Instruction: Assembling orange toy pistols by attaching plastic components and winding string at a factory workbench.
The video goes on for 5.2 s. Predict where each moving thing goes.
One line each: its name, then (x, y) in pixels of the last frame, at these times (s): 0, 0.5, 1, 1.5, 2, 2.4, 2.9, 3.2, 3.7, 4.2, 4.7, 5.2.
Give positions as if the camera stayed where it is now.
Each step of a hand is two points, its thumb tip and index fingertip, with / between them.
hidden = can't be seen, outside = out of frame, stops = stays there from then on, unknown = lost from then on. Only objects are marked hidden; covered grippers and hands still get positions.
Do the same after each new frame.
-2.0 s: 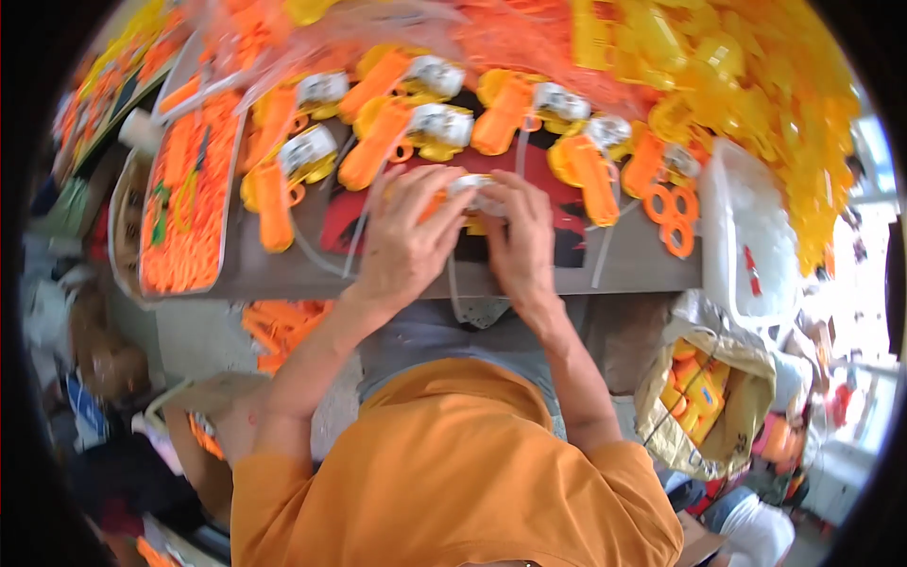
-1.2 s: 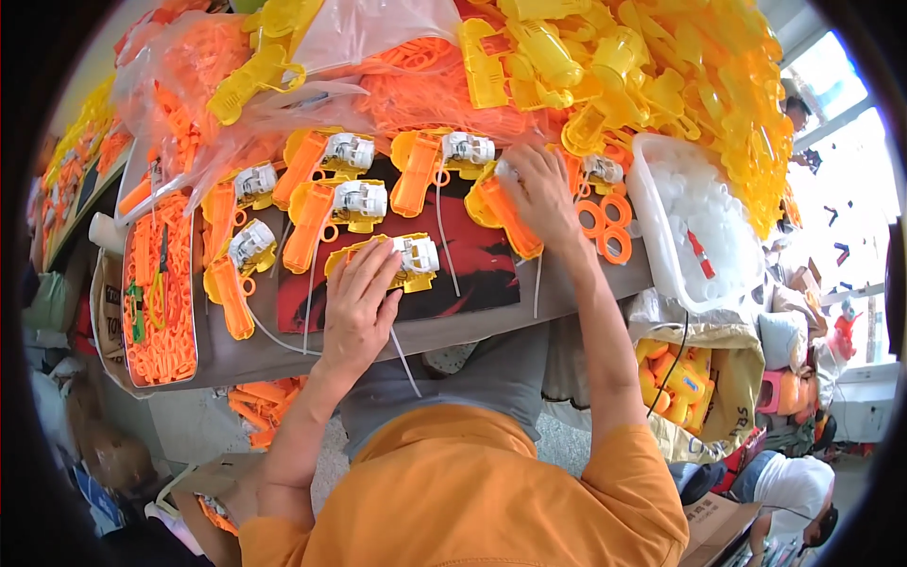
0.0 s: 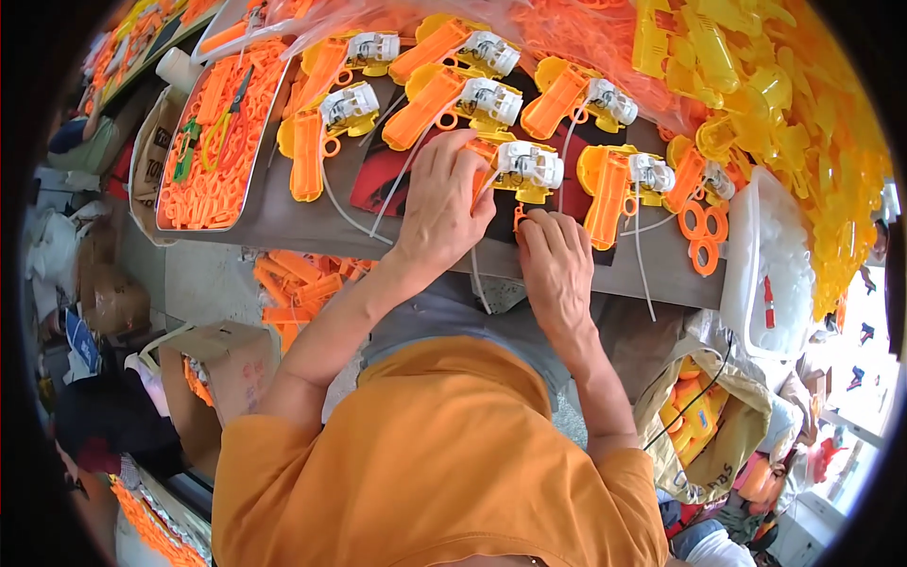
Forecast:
red and yellow scissors: (224, 125) (224, 125) (224, 125) (224, 125) (224, 125) (224, 125) (224, 125) (224, 125) (224, 125) (224, 125) (207, 138) (192, 153)
small orange trigger ring: (520, 217) (489, 201) stops
left hand: (483, 188)/(482, 158) (485, 177)/(477, 167) (499, 179)/(477, 163) (496, 210)/(496, 157) (484, 218)/(501, 168) (495, 214)/(513, 158) (490, 210)/(499, 161) (491, 210)/(506, 162) (493, 198)/(499, 153) (226, 141)/(212, 139) (201, 132)/(199, 131) (170, 160)/(185, 135)
right hand: (527, 240)/(530, 228) (497, 220)/(500, 199) (507, 235)/(492, 204) (520, 185)/(529, 145) (561, 207)/(589, 172) (580, 198)/(603, 164) (621, 212)/(636, 188) (593, 210)/(598, 187) (581, 200)/(583, 185) (513, 311)/(520, 277) (657, 239)/(660, 234) (626, 229)/(626, 227)

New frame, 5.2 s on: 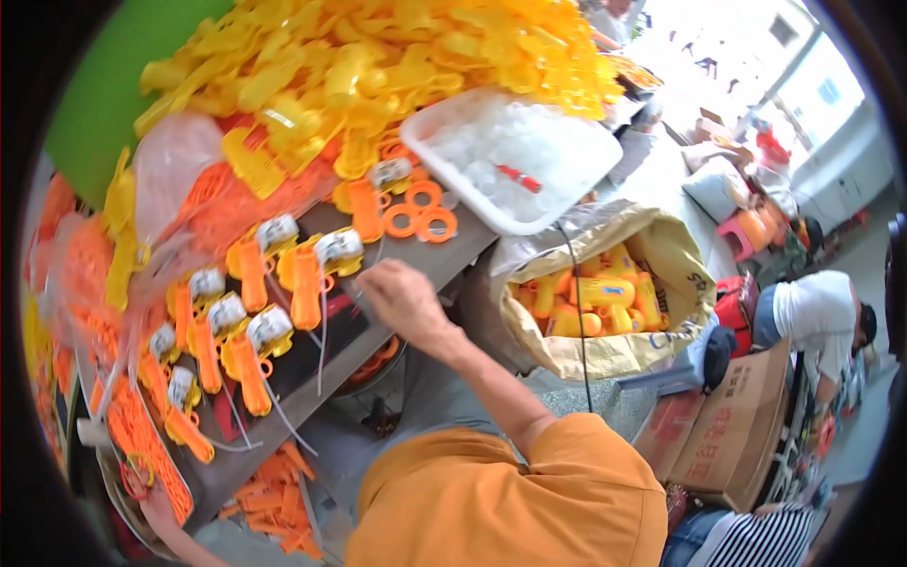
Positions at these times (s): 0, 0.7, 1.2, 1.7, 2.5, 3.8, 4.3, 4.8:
red and yellow scissors: (138, 475) (393, 309) (454, 311) (434, 297) (421, 301) (352, 400) (358, 397) (328, 467)
clear tube offcuts: hidden hidden hidden hidden hidden (320, 342) (320, 354) (286, 419)
left hand: (134, 491)/(128, 468) (374, 340)/(365, 319) (388, 279)/(379, 260) (379, 250)/(368, 248) (389, 255)/(379, 255) (325, 338)/(317, 337) (313, 356)/(306, 356) (287, 417)/(279, 414)
right hand: (361, 288)/(361, 286) (372, 322)/(365, 304) (445, 293)/(430, 304) (438, 276)/(422, 324) (418, 278)/(418, 326) (349, 377)/(362, 414) (357, 380)/(368, 414) (326, 451)/(355, 474)

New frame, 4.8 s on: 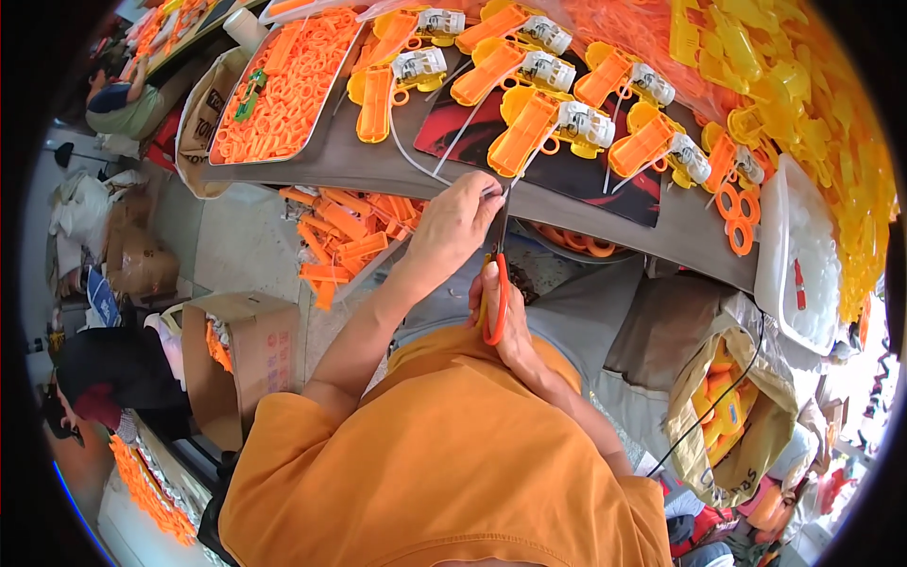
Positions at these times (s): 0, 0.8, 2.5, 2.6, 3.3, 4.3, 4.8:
red and yellow scissors: (497, 276) (476, 237) (433, 220) (435, 218) (418, 236) (640, 142) (676, 174)
clear tube offcuts: (492, 196) (447, 116) (371, 149) (372, 149) (382, 157) hidden hidden
left hand: (497, 196)/(490, 186) (446, 118)/(437, 120) (378, 148)/(371, 152) (379, 148)/(371, 152) (392, 164)/(385, 165) (597, 124)/(608, 101) (608, 133)/(592, 120)
right hand: (496, 259)/(475, 298) (474, 219)/(454, 267) (423, 192)/(419, 254) (425, 190)/(420, 252) (397, 211)/(410, 265) (622, 156)/(657, 167) (653, 164)/(675, 190)

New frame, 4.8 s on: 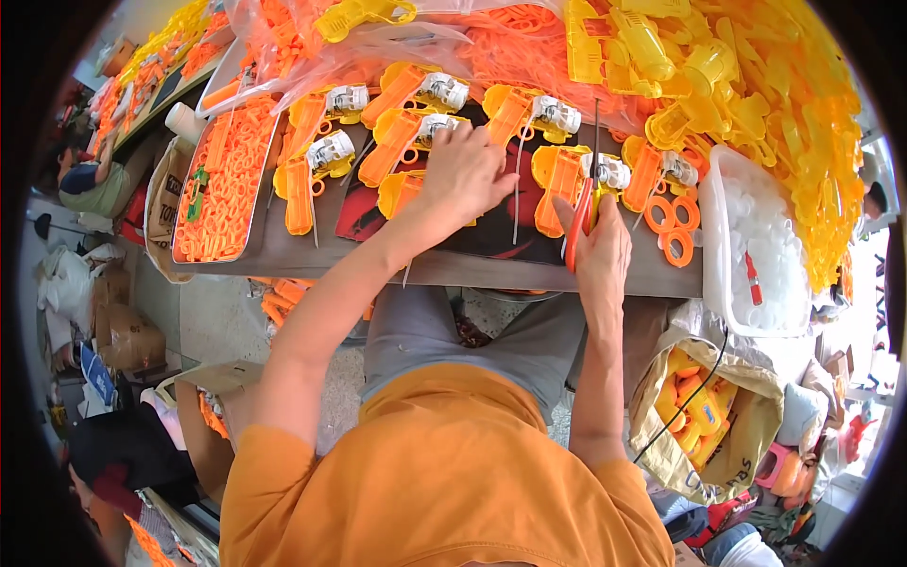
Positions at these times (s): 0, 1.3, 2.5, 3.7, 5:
red and yellow scissors: (587, 206) (489, 236) (427, 257) (326, 196) (280, 240)
clear tube offcuts: hidden (488, 166) (353, 134) hidden hidden
left hand: (514, 179)/(497, 169) (493, 173)/(486, 171) (355, 129)/(344, 122) (379, 140)/(372, 135) (289, 163)/(287, 161)
right hand: (560, 202)/(590, 221) (507, 212)/(470, 254) (456, 233)/(453, 283) (362, 162)/(356, 204) (321, 197)/(315, 256)

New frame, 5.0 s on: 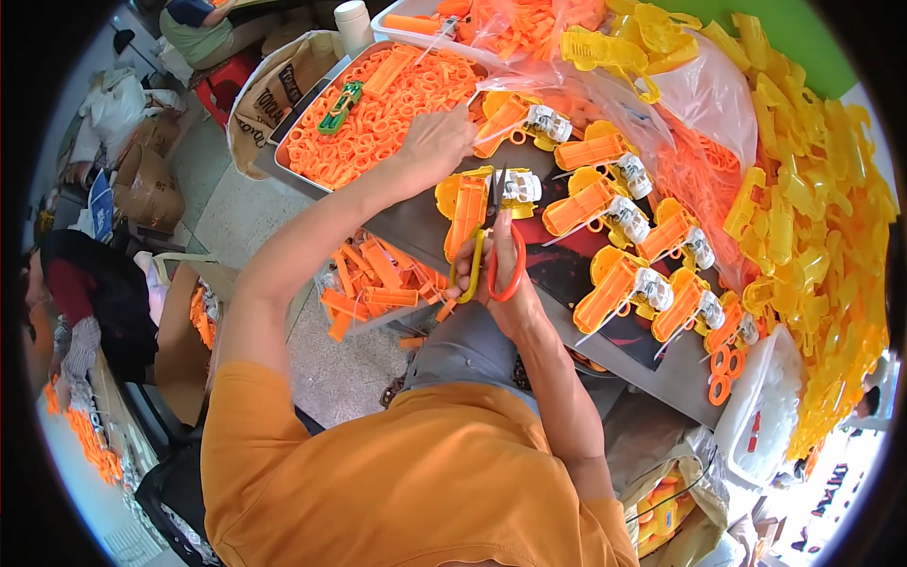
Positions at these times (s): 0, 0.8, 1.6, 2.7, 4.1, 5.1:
orange and yellow toy pistol: (733, 322) (733, 322) (733, 322) (733, 322) (736, 343) (740, 348)
red and yellow scissors: (490, 242) (480, 229) hidden (398, 130) stops
green plastic tool: (340, 108) (340, 108) (340, 108) (668, 233) (759, 312) (728, 265)
left hand: (461, 141)/(459, 138) (488, 159)/(472, 153) (269, 163)/(272, 160) (643, 268)/(653, 232) (709, 338)/(716, 297) (670, 304)/(662, 266)
right hand: (514, 211)/(464, 255) (495, 196)/(461, 241) (332, 139)/(347, 143) (660, 234)/(640, 227) (759, 308)/(762, 302) (733, 262)/(731, 253)

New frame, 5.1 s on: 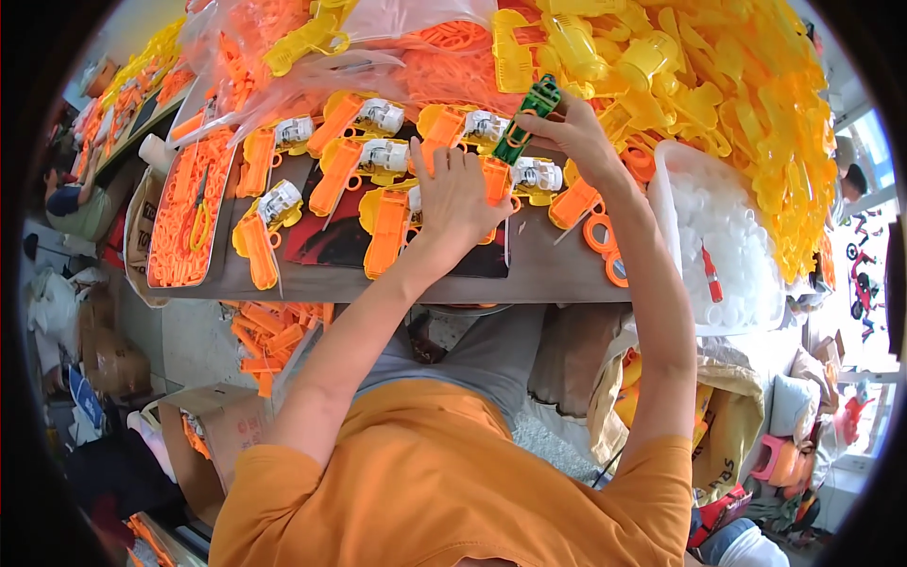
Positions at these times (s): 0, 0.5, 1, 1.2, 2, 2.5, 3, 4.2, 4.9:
orange and yellow toy pistol: (393, 221) (393, 221) (393, 221) (393, 221) (393, 221) (408, 213) (409, 210) (416, 218) (416, 218)
green plastic tool: (527, 119) (515, 121) (507, 71) (477, 76) (469, 77) (408, 146) (403, 143) (385, 75) (379, 68)
left hand: (505, 199)/(468, 170) (508, 204)/(475, 173) (456, 149)/(436, 118) (462, 147)/(437, 117) (420, 181)/(394, 145) (412, 236)/(379, 215) (411, 230)/(381, 210) (353, 167)/(340, 148) (362, 127)/(353, 113)
right hand: (521, 111)/(525, 106) (507, 119)/(513, 110) (499, 65)/(505, 60) (466, 76)/(479, 67) (461, 73)/(470, 66) (398, 150)/(408, 133) (394, 147)/(405, 129) (372, 68)/(384, 59) (366, 66)/(387, 53)

